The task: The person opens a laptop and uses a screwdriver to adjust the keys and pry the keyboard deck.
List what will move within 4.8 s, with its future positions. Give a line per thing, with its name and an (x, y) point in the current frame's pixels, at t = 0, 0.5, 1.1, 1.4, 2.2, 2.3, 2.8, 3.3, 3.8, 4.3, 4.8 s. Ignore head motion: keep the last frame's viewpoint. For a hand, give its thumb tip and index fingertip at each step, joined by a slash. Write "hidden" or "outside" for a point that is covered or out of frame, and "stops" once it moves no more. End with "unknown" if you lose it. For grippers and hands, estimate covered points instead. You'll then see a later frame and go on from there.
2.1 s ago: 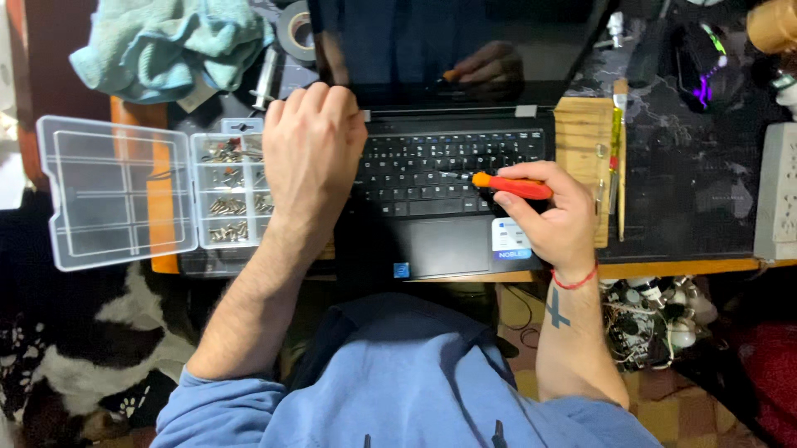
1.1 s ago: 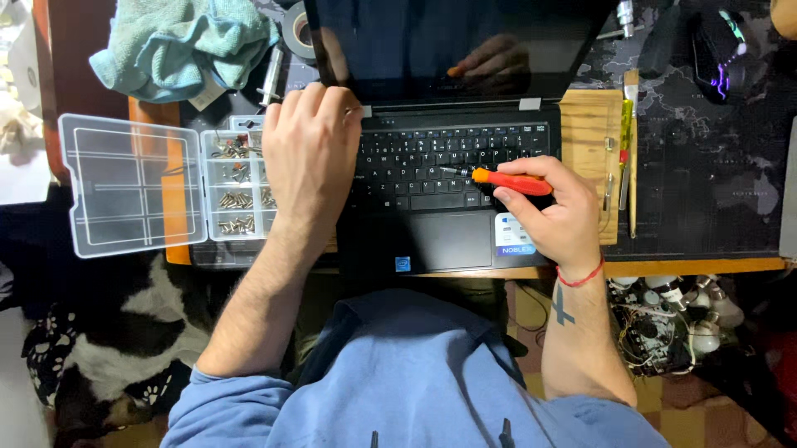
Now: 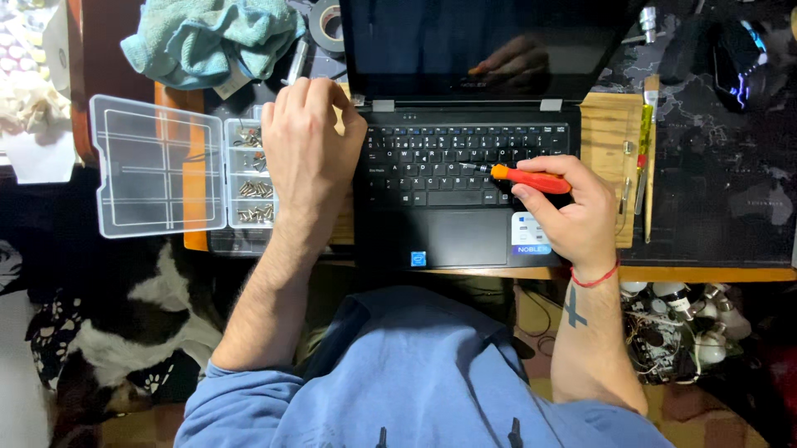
left hand: (340, 109)/(336, 108) (321, 108)/(318, 110) (313, 115)/(307, 114) (318, 117)/(311, 115) (331, 128)/(338, 121) (328, 129)/(335, 119) (346, 136)/(357, 105) (354, 144)/(355, 102) (342, 149)/(344, 105) (326, 131)/(321, 96) (353, 98)/(343, 101)

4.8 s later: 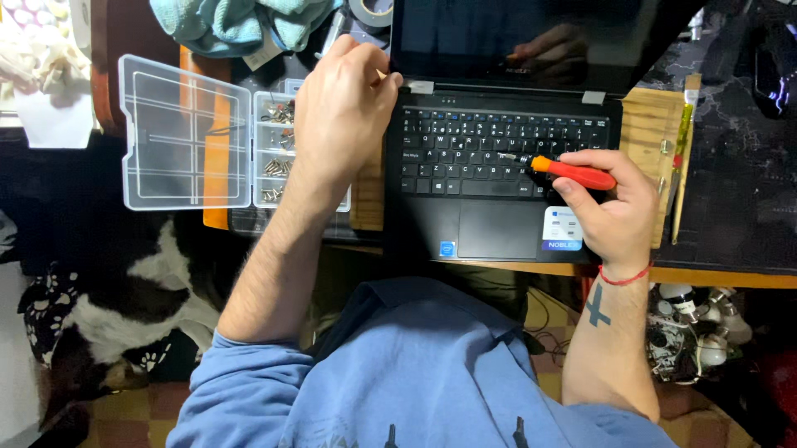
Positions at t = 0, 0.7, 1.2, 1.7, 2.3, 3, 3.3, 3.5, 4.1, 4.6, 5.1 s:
black and silver laptop: (506, 112) (507, 109) (506, 110) (507, 107) (519, 102) (519, 102) (519, 102) (519, 102) (534, 99) (543, 100) (561, 171)
red and orange precision screwdriver: (560, 169) (559, 171) (559, 170) (558, 172) (559, 173) (561, 176) (561, 174) (562, 174) (559, 172) (566, 175) (575, 206)
left hand: (394, 77)/(382, 80) (403, 82)/(376, 90) (411, 79)/(371, 93) (421, 79)/(379, 95) (416, 71)/(409, 59) (391, 39)/(394, 11) (383, 35)/(392, 7) (392, 19)/(394, 9) outside outside (418, 87)/(447, 79)
right hand: (559, 175)/(567, 161) (557, 176)/(566, 160) (557, 177)/(564, 160) (555, 181)/(563, 162) (557, 182)/(565, 165) (557, 184)/(563, 166) (556, 183)/(562, 165) (557, 181)/(563, 164) (557, 181)/(563, 163) (561, 186)/(570, 166) (568, 212)/(584, 197)

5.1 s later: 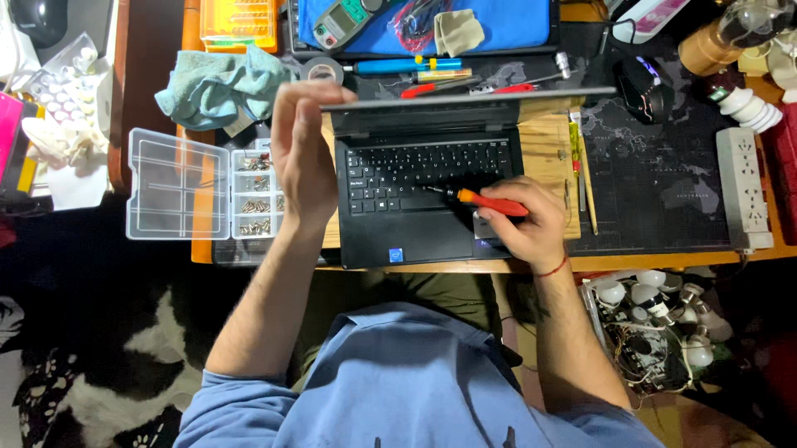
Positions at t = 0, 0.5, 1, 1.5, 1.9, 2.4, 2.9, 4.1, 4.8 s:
black and silver laptop: (436, 162) (439, 187) (435, 186) (434, 184) (432, 182) (425, 180) stops
red and orange precision screwdriver: (482, 202) (497, 246) (465, 249) (464, 247) (436, 248) (392, 244) (387, 244) (365, 267) (401, 237)
left hand: (307, 108)/(335, 106) (318, 193)/(346, 184) (337, 217)/(344, 201) (337, 215)/(315, 213) (333, 213)/(318, 212) (322, 210)/(312, 210) stops
right hand: (478, 207)/(487, 194) (473, 249)/(494, 238) (443, 253)/(460, 242) (442, 250)/(457, 243) (421, 251)/(429, 244) (381, 242)/(379, 238) (376, 240)/(375, 238) (354, 264)/(347, 262) (377, 238)/(389, 224)

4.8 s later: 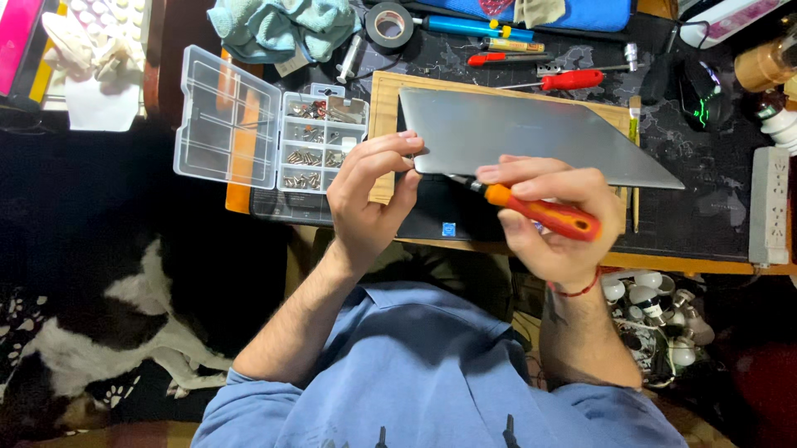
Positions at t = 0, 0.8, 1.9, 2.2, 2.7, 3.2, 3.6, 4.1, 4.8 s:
black and silver laptop: (516, 154) (519, 156) (515, 153) (513, 157) (524, 161) (515, 163) (514, 164) (527, 165) (529, 160)
red and orange precision screwdriver: (523, 207) (564, 208) (562, 225) (537, 218) (619, 221) (581, 207) (577, 211) (541, 267) (535, 215)
left hand: (418, 169)/(414, 164) (400, 148)/(409, 146) (428, 154)/(416, 131) (424, 136)/(412, 125) (426, 211)/(431, 148) (431, 218)/(429, 167) (439, 228)/(431, 167) (449, 216)/(455, 150) (451, 194)/(452, 137)
right hand: (493, 205)/(510, 191) (536, 220)/(552, 192) (529, 243)/(549, 211) (518, 227)/(523, 203) (594, 250)/(613, 218) (555, 217)/(558, 193) (550, 217)/(552, 197) (504, 270)/(526, 256) (502, 205)/(508, 198)

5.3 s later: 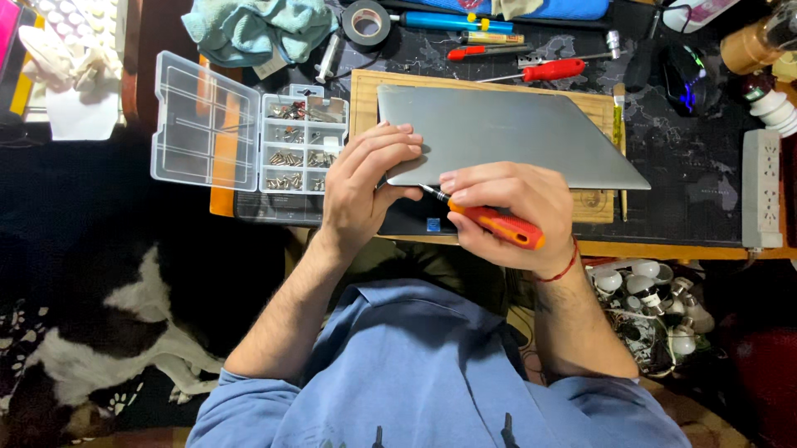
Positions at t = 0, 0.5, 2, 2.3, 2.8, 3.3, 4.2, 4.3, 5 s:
black and silver laptop: (492, 149) (492, 150) (485, 157) (485, 157) (485, 157) (485, 157) (511, 158) (511, 158) (512, 128)
red and orange precision screwdriver: (482, 217) (471, 231) (408, 212) (398, 207) (410, 195) (565, 161) (497, 248) (496, 236) (491, 219)
left hand: (424, 200)/(420, 146) (425, 193)/(421, 144) (390, 217)/(386, 183) (386, 197)/(387, 183) (390, 190)/(388, 167) (380, 166)/(391, 155) (433, 231)/(433, 157) (429, 235)/(436, 156) (433, 31)/(435, 34)
right hand: (447, 208)/(450, 202) (439, 214)/(437, 213) (402, 216)/(395, 203) (394, 214)/(389, 205) (417, 204)/(414, 181) (564, 174)/(573, 154) (503, 252)/(500, 238) (500, 243)/(497, 228) (500, 227)/(489, 211)

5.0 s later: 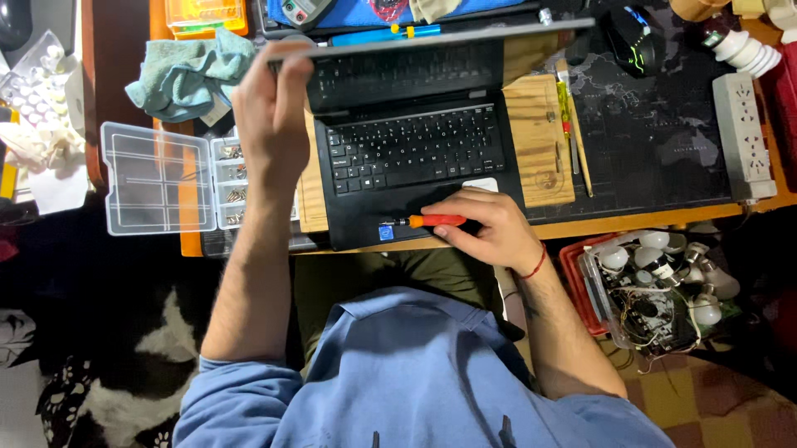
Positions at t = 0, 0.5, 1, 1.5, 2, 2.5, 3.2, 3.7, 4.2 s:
black and silver laptop: (417, 131) (410, 113) (410, 114) (411, 109) (409, 108) (401, 124) (402, 140) (405, 143) (383, 129)
red and orange precision screwdriver: (427, 220) (429, 217) (428, 216) (448, 186) (491, 161) (505, 139) (522, 186) (518, 182) (489, 101)
left hand: (304, 60)/(323, 59) outside/(262, 23) (275, 32)/(275, 39) (302, 68)/(300, 58) (298, 43)/(318, 56) (283, 95)/(298, 112) (285, 132)/(302, 117) (320, 143)/(325, 130) (327, 174)/(310, 140)
right hand: (437, 227)/(425, 212) (436, 223)/(426, 211) (433, 222)/(423, 210) (453, 200)/(443, 185) (496, 173)/(495, 158) (509, 153)/(511, 136) (522, 193)/(525, 181) (513, 195)/(511, 182) (489, 111)/(489, 95)

